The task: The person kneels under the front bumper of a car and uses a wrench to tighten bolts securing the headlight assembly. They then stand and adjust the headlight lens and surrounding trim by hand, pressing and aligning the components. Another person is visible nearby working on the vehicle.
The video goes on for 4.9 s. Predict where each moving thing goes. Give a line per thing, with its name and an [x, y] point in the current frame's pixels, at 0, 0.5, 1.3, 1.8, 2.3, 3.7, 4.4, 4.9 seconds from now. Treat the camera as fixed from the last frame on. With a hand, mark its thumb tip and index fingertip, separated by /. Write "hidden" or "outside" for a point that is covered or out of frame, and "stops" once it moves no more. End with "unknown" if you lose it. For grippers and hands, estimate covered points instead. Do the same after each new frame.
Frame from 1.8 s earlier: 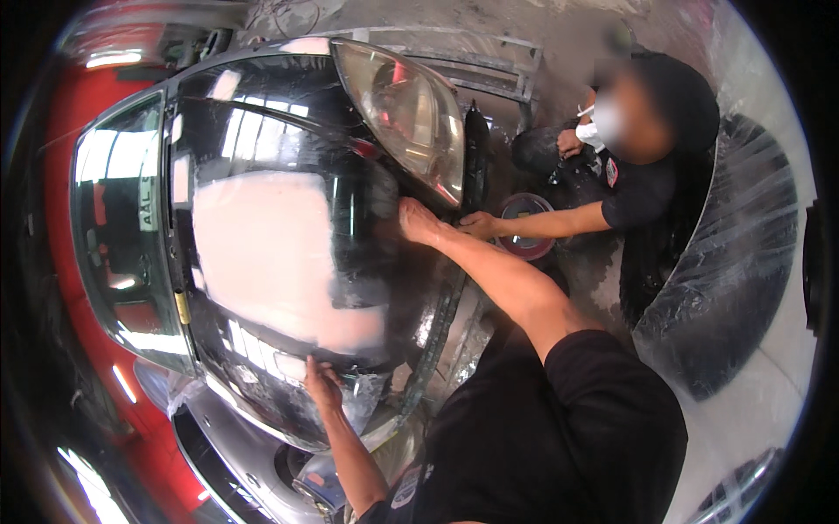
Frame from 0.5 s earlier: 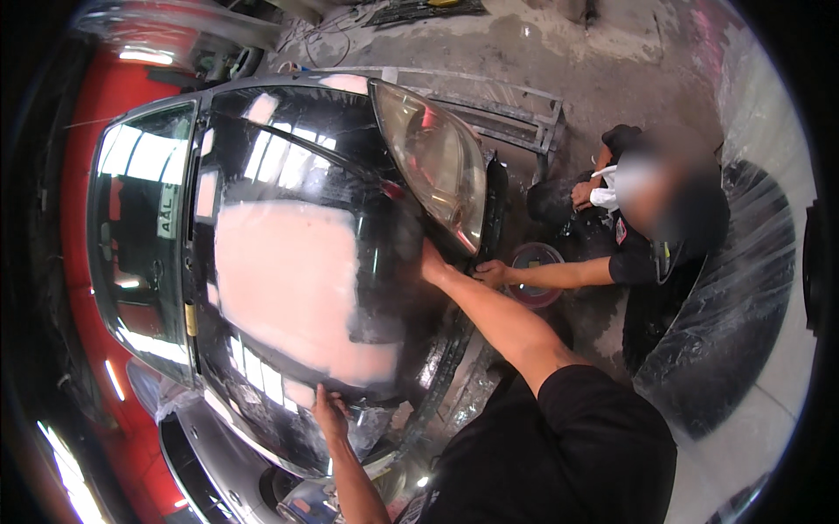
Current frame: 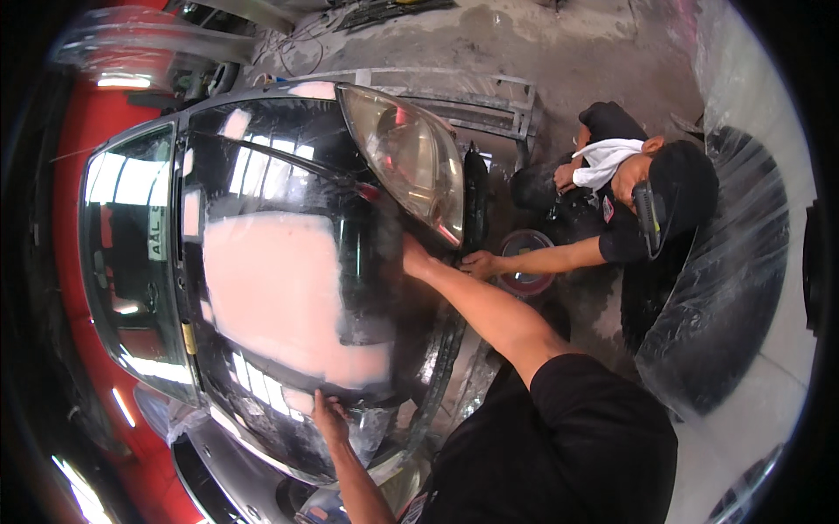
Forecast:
right hand: [380, 259]/[379, 244] [381, 250]/[381, 239] [383, 235]/[376, 238] [406, 256]/[399, 226] [401, 222]/[395, 196] outside outside [365, 383]/[353, 376]

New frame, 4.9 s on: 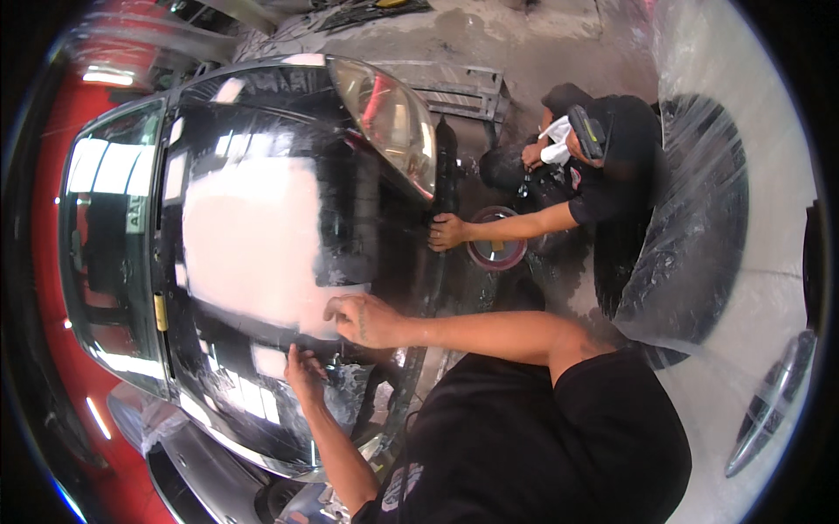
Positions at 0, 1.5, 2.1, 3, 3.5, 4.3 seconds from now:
left hand: [289, 347]/[309, 355] [292, 339]/[312, 346] [442, 450]/[447, 450] [488, 459]/[495, 456] [453, 480]/[457, 476] [473, 487]/[477, 483]
right hand: [341, 320]/[329, 315] [472, 316]/[468, 313] [534, 323]/[530, 319] [464, 351]/[461, 349] [453, 393]/[451, 388] [346, 472]/[330, 466]

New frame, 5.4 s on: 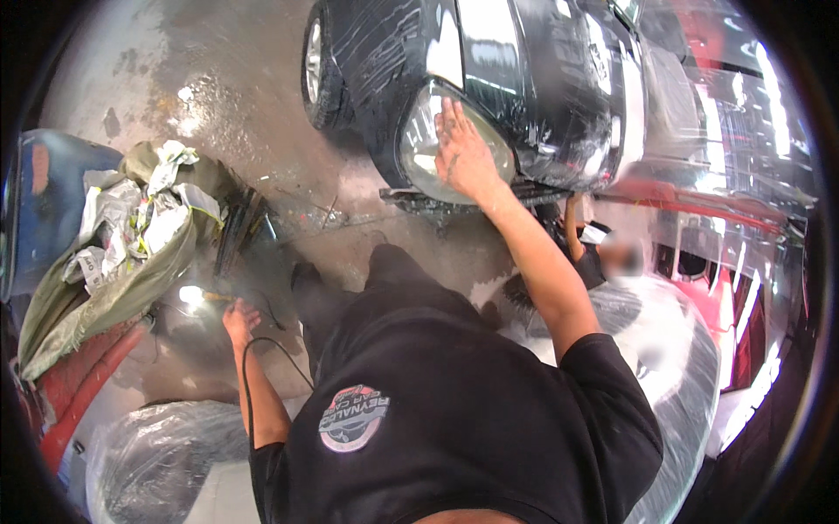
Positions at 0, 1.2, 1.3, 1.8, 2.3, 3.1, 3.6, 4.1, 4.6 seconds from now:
left hand: [239, 298]/[243, 301] [259, 291]/[256, 294] [269, 288]/[263, 290] [290, 279]/[287, 282] [292, 300]/[284, 299] [293, 344]/[287, 346] [277, 339]/[273, 341] [255, 274]/[252, 278] [354, 118]/[342, 130]
right hand: [443, 154]/[442, 116] [443, 301]/[440, 293] [447, 296]/[444, 289] [439, 291]/[432, 281] [442, 307]/[437, 301] [436, 302]/[425, 295] [423, 292]/[413, 284] [413, 305]/[405, 294] [414, 323]/[407, 321]

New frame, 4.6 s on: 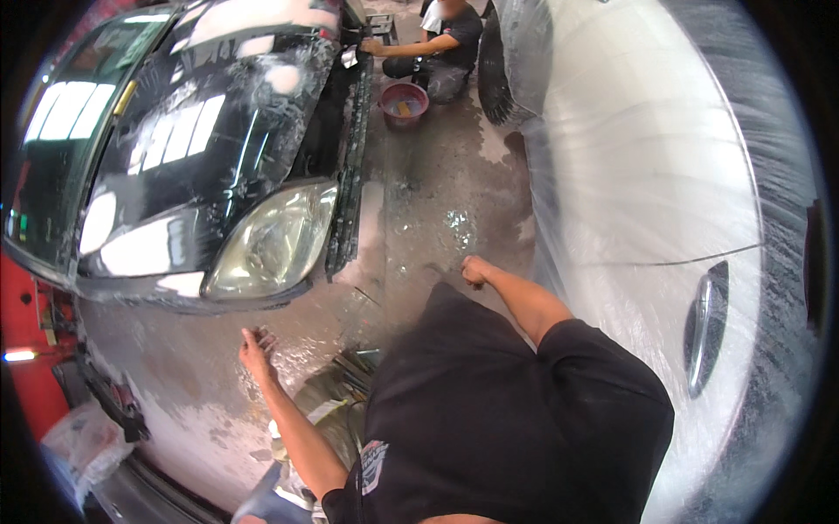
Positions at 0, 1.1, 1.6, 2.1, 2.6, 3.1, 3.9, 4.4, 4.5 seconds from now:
left hand: [245, 330]/[259, 330] [370, 360]/[369, 366] [368, 377]/[371, 376] [437, 434]/[441, 433] [403, 427]/[406, 423] [410, 345]/[413, 341] [385, 346]/[388, 339] stops
right hand: [465, 271]/[463, 275] [462, 246]/[465, 252] [454, 253]/[447, 254] [424, 267]/[418, 267] [391, 276]/[390, 281] [388, 317]/[388, 317] [338, 320]/[337, 315] [376, 329]/[376, 331] [381, 331]/[381, 333]

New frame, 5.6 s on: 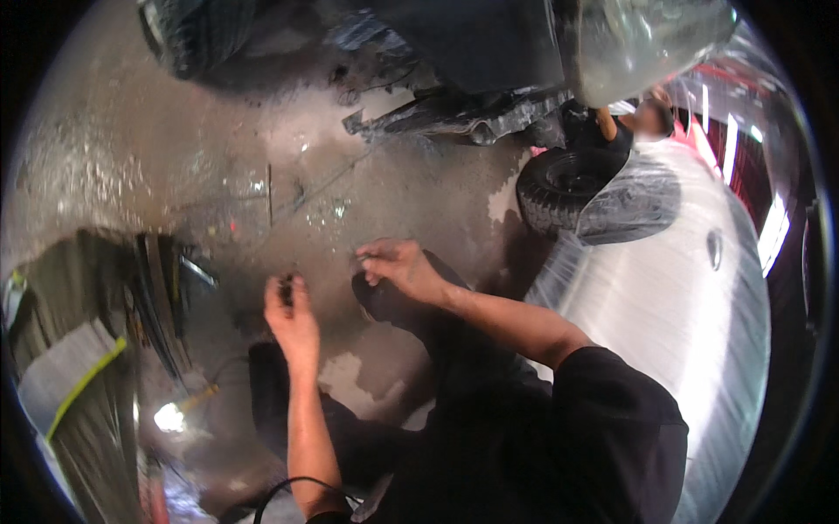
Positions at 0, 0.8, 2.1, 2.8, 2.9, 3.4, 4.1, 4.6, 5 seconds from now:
small metal bolt: [362, 257] [400, 169] [516, 147] [647, 34] [632, 36] [602, 44] [580, 97] [565, 96] [570, 106]
left hand: [299, 282]/[299, 276] [328, 175]/[310, 152] [385, 117]/[341, 76] [398, 118]/[367, 85] [395, 119]/[359, 83] [393, 122]/[350, 77] [402, 123]/[352, 85] [403, 124]/[371, 98] [441, 125]/[411, 98]
right hand: [368, 269]/[361, 256] [401, 180]/[402, 164] [514, 150]/[519, 140] [643, 39]/[643, 28] [627, 40]/[627, 32] [600, 49]/[604, 42] [580, 102]/[583, 94] [564, 101]/[570, 93] [567, 114]/[571, 105]

